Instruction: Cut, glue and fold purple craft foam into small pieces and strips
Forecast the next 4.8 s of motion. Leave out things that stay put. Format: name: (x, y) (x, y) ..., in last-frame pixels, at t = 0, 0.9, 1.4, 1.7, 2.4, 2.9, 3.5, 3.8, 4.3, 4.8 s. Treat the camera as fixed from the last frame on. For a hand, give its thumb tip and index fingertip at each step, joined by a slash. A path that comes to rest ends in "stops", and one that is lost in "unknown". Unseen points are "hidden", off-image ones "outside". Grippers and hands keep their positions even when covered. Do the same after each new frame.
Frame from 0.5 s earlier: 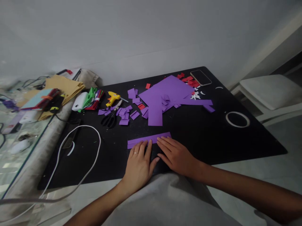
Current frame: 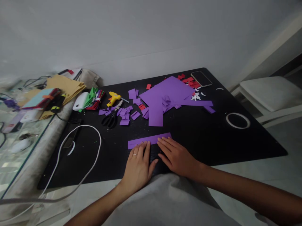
long folded purple strip: (150, 140) (150, 141) (149, 140) (149, 140) (133, 140) (150, 135) stops
left hand: (156, 159)/(150, 142) (142, 157)/(136, 143) (141, 157)/(139, 143) (155, 154)/(152, 139) (138, 158)/(135, 142) (149, 152)/(151, 138) (138, 149)/(136, 137) (140, 142)/(138, 134) (149, 132)/(149, 132) (148, 132)/(149, 132)
right hand: (160, 154)/(156, 143) (158, 154)/(154, 142) (164, 151)/(164, 137) (166, 150)/(167, 136) (166, 149)/(167, 136) (151, 152)/(148, 139) (164, 149)/(161, 136) (162, 139)/(159, 134) (155, 136)/(155, 138) (151, 132)/(153, 133)

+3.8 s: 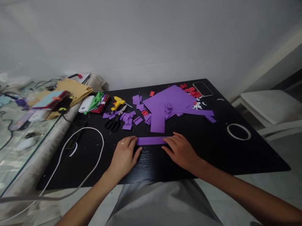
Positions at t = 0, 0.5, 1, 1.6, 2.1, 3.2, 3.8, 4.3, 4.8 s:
long folded purple strip: (151, 141) (152, 140) (151, 142) (153, 139) (147, 142) (146, 143) (143, 149) (138, 145) (138, 145)
left hand: (141, 148)/(140, 139) (150, 138)/(151, 138) (149, 138)/(150, 139) (151, 138)/(151, 138) (145, 130)/(144, 131) (144, 128)/(146, 129) (146, 132)/(149, 133) (149, 136)/(151, 136) (149, 135)/(150, 137)
right hand: (163, 146)/(161, 141) (156, 142)/(156, 144) (153, 138)/(154, 139) (169, 132)/(170, 134) (151, 146)/(148, 140) (148, 139)/(149, 139) (146, 138)/(149, 145) (147, 137)/(153, 143) (151, 132)/(152, 131)

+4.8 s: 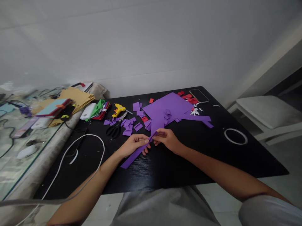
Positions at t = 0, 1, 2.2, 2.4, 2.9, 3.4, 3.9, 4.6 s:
long folded purple strip: (139, 151) (139, 149) (136, 151) (136, 157) (135, 158) (134, 158) stops

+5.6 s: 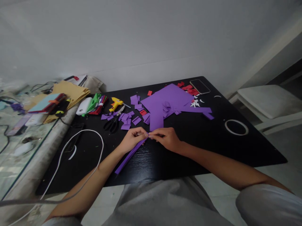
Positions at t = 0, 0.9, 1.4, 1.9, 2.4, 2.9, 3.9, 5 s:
long folded purple strip: (132, 153) (132, 153) (132, 153) (133, 154) (134, 154) (135, 151) (137, 148) (141, 141)

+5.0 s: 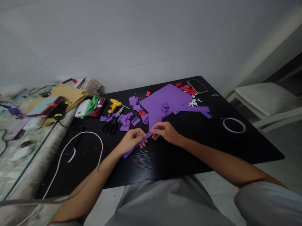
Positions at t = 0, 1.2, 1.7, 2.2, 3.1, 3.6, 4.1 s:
long folded purple strip: (141, 142) (150, 121) (151, 139) (156, 143) (157, 144) (159, 145) (160, 147)
left hand: (149, 135)/(146, 138) (135, 125)/(132, 126) (139, 127)/(137, 128) (145, 131)/(143, 132) (146, 133)/(144, 133) (146, 131)/(143, 135) (147, 133)/(142, 137)
right hand: (149, 131)/(151, 132) (159, 117)/(160, 118) (147, 135)/(146, 140) (146, 135)/(145, 140) (146, 136)/(146, 141) (147, 135)/(147, 139) (147, 135)/(149, 140)

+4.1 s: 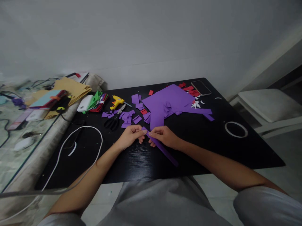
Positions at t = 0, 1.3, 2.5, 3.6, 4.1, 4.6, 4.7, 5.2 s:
long folded purple strip: (160, 146) (162, 155) (167, 152) (168, 151) (167, 152) (164, 154) (163, 151) (164, 149)
left hand: (148, 131)/(143, 135) (153, 135)/(148, 139) (150, 134)/(149, 131) (151, 135)/(149, 133) (149, 132)/(148, 130) (148, 131)/(146, 135) stops

